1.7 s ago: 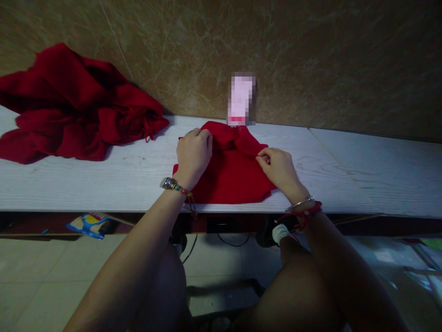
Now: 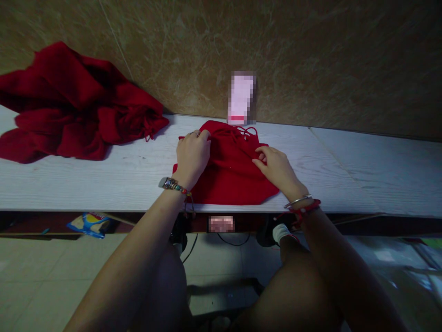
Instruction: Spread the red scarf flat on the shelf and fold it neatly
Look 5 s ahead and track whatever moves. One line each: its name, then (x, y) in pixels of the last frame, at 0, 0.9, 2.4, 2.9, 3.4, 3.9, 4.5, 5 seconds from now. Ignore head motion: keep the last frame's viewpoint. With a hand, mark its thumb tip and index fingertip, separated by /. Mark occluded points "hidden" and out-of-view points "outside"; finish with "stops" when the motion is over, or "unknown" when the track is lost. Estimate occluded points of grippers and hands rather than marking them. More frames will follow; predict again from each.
left hand: (208, 141)/(209, 139) (205, 132)/(209, 131) (218, 154)/(219, 153) (213, 144)/(210, 140) (212, 157)/(215, 136) (206, 144)/(209, 133) (203, 143)/(199, 127) (203, 155)/(196, 139)
right hand: (255, 159)/(251, 155) (286, 150)/(279, 152) (260, 159)/(255, 158) (267, 158)/(264, 160) (271, 168)/(258, 161) (299, 152)/(290, 147) (276, 154)/(269, 149) (235, 172)/(234, 154)

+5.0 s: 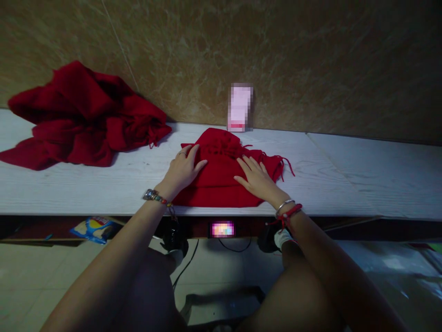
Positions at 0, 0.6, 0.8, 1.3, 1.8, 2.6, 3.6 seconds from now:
red fringed scarf: (222, 172) (189, 169) (175, 170) (179, 163) (215, 164) (207, 169) (183, 176)
left hand: (204, 160)/(197, 145) (173, 164)/(170, 160) (154, 161)/(154, 161) (150, 145)/(154, 136) (184, 169)/(180, 145) (164, 169)/(166, 151) (119, 169)/(127, 161)
right hand: (234, 177)/(234, 159) (194, 177)/(196, 161) (181, 177)/(181, 162) (228, 131)/(223, 130) (328, 127)/(331, 127) (249, 177)/(242, 169) (253, 175)/(246, 174)

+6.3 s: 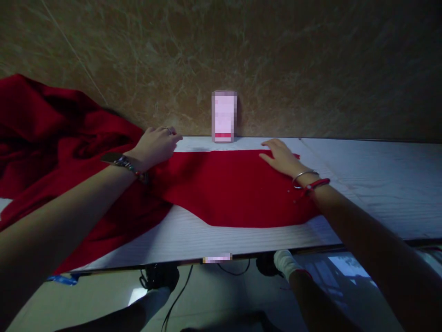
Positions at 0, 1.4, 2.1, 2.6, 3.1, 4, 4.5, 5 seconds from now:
red fringed scarf: (173, 183) (164, 191) (157, 194) (156, 193) (157, 194) (149, 190) (149, 182) (149, 193)
left hand: (177, 146)/(181, 143) (220, 165)/(213, 157) (220, 166)/(213, 157) (220, 166)/(213, 157) (245, 188)/(236, 170) (181, 222)/(178, 215) (177, 200)/(184, 191) (160, 182)/(170, 187)
right hand: (260, 155)/(259, 145) (258, 161)/(265, 158) (261, 161)/(262, 157) (278, 159)/(278, 158) (301, 188)/(294, 188) (266, 212)/(254, 201) (279, 219)/(253, 207) (290, 197)/(283, 189)

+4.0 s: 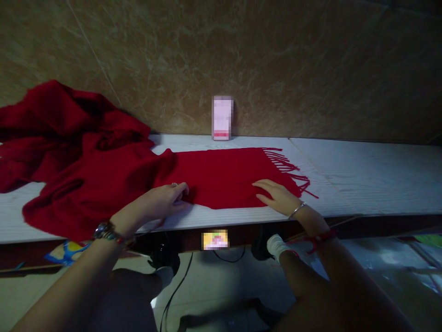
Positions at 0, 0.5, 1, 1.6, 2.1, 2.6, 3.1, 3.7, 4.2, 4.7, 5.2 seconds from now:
left hand: (188, 202)/(185, 198) (184, 185)/(189, 179) (172, 168)/(179, 173) (197, 195)/(201, 195) (200, 192)/(202, 195) (195, 206)/(197, 206) (158, 186)/(165, 169) (185, 181)/(180, 184) (187, 180)/(182, 164) (193, 181)/(196, 178) (204, 180)/(201, 165)
right hand: (257, 196)/(248, 187) (268, 201)/(247, 193) (277, 183)/(271, 176) (268, 199)/(259, 194) (281, 188)/(272, 191) (306, 182)/(298, 185) (315, 191)/(300, 195) (257, 183)/(254, 175) (274, 181)/(273, 172) (262, 193)/(260, 182) (260, 185)/(259, 178)

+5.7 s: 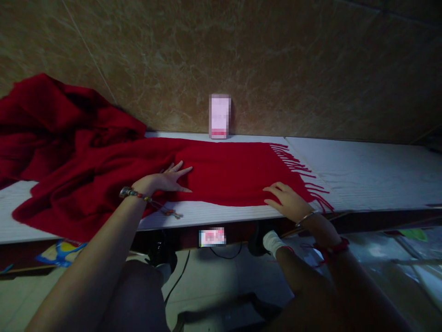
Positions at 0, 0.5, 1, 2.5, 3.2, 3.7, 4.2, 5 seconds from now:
left hand: (188, 192)/(190, 168) (205, 208)/(208, 180) (214, 176)/(203, 162) (243, 182)/(237, 170) stops
right hand: (265, 198)/(258, 190) (275, 191)/(268, 194) (279, 198)/(280, 186) (295, 184)/(293, 179) (320, 181)/(322, 174) (302, 180)/(300, 174) (301, 188)/(294, 185) (301, 188)/(293, 184)

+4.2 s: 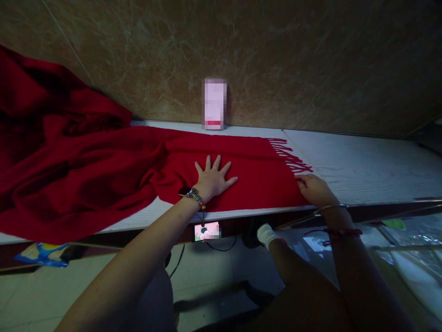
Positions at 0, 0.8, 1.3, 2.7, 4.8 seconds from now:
right hand: (298, 182)/(290, 179) (298, 182)/(290, 178) (297, 180)/(291, 175) (300, 183)/(292, 183) (307, 194)/(308, 183)

